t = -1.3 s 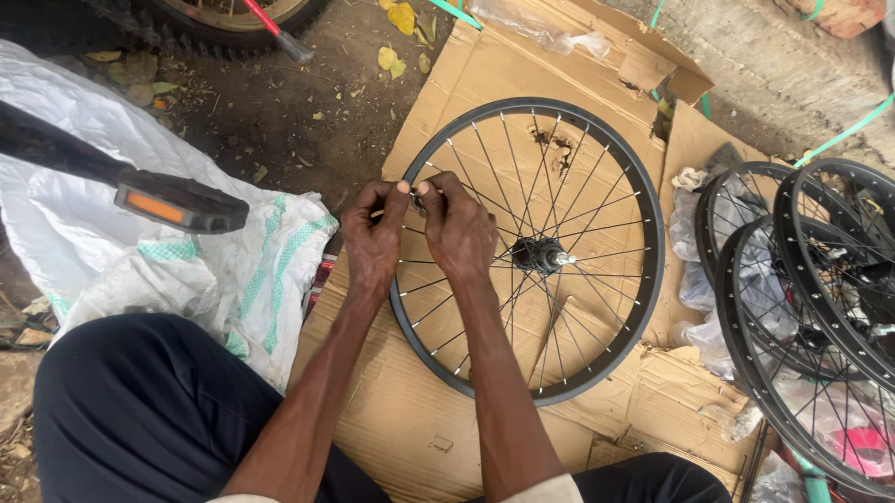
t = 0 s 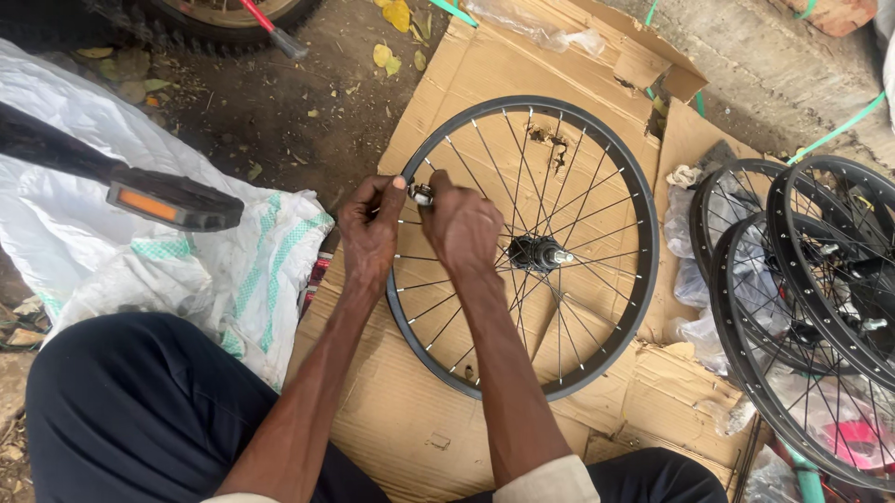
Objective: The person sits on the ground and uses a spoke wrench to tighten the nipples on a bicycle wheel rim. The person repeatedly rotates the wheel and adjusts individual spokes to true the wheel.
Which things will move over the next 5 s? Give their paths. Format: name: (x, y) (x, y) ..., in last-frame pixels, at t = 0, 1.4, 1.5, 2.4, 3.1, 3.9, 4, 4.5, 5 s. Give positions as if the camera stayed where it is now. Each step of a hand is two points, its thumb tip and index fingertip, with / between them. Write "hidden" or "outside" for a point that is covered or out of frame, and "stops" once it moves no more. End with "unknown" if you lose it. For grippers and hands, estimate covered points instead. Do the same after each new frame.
round silver spoke wrench: (421, 194) (424, 198) (431, 202) (435, 179) (435, 180) (419, 199) stops
left hand: (402, 182)/(403, 196) (398, 180)/(400, 191) (402, 180)/(404, 177) (404, 182)/(407, 177) (398, 182)/(399, 202) stops

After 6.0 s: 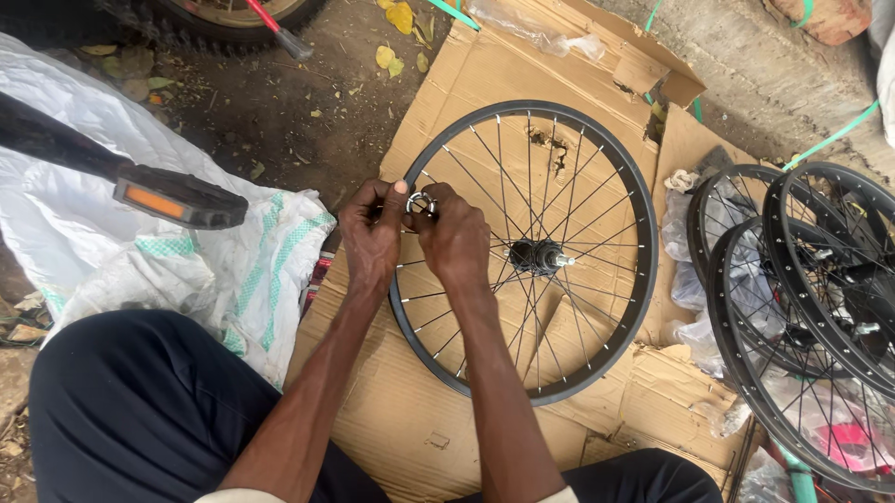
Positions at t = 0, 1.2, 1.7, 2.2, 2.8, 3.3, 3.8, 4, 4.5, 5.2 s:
round silver spoke wrench: (421, 204) (445, 201) (431, 196) (425, 193) (429, 196) (432, 197) (430, 195) (431, 197) (474, 199) (431, 204)
left hand: (402, 184)/(404, 205) (406, 179)/(412, 192) (408, 181)/(411, 194) (408, 183)/(414, 189) (407, 186)/(412, 196) (408, 184)/(412, 199) (408, 187)/(414, 194) (409, 187)/(415, 193) (406, 173)/(399, 207) (406, 180)/(403, 208)
right hand: (414, 214)/(426, 200) (441, 206)/(450, 182) (420, 202)/(429, 189) (433, 195)/(438, 187) (429, 203)/(439, 196) (428, 198)/(436, 195) (428, 194)/(442, 201) (419, 210)/(434, 207) (465, 221)/(483, 186) (417, 211)/(440, 200)

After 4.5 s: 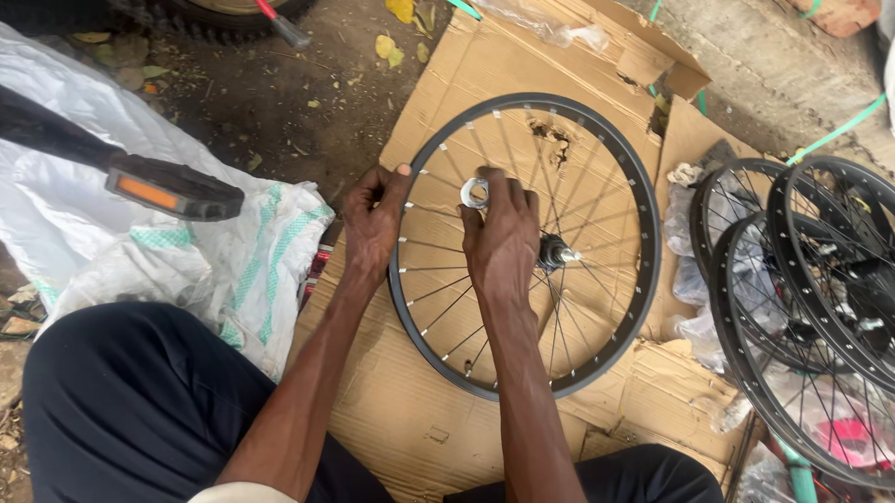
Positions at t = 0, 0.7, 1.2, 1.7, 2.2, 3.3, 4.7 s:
round silver spoke wrench: (475, 193) (432, 197) (429, 196) (426, 197) (426, 194) (436, 189) (434, 190)
left hand: (406, 165)/(400, 201) (406, 173)/(404, 202) (407, 173)/(405, 201) (406, 173)/(403, 198) (407, 174)/(407, 195) (410, 171)/(416, 186) (412, 176)/(416, 185)
right hand: (466, 215)/(485, 179) (417, 205)/(440, 194) (419, 204)/(435, 193) (424, 206)/(437, 193) (430, 195)/(441, 188) (436, 196)/(442, 191) (418, 198)/(439, 179)

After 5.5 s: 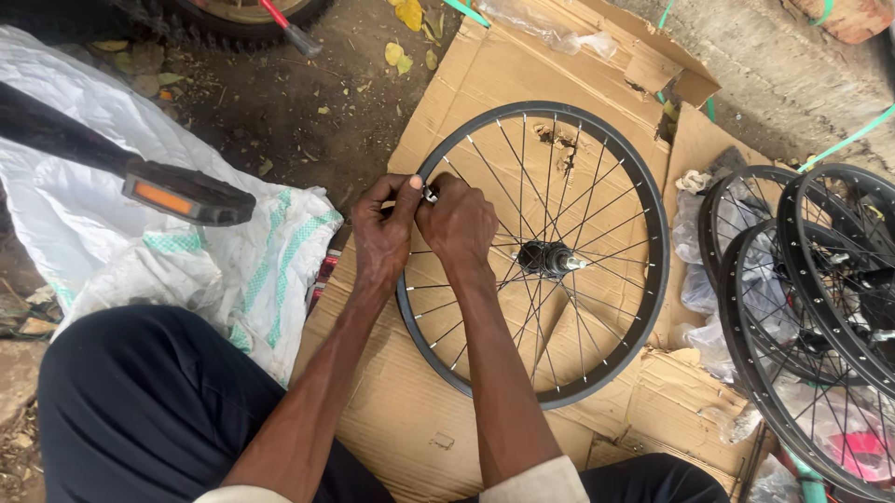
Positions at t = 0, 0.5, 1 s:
right hand: (424, 199)/(435, 190) (437, 197)/(447, 205) (427, 202)/(435, 197)

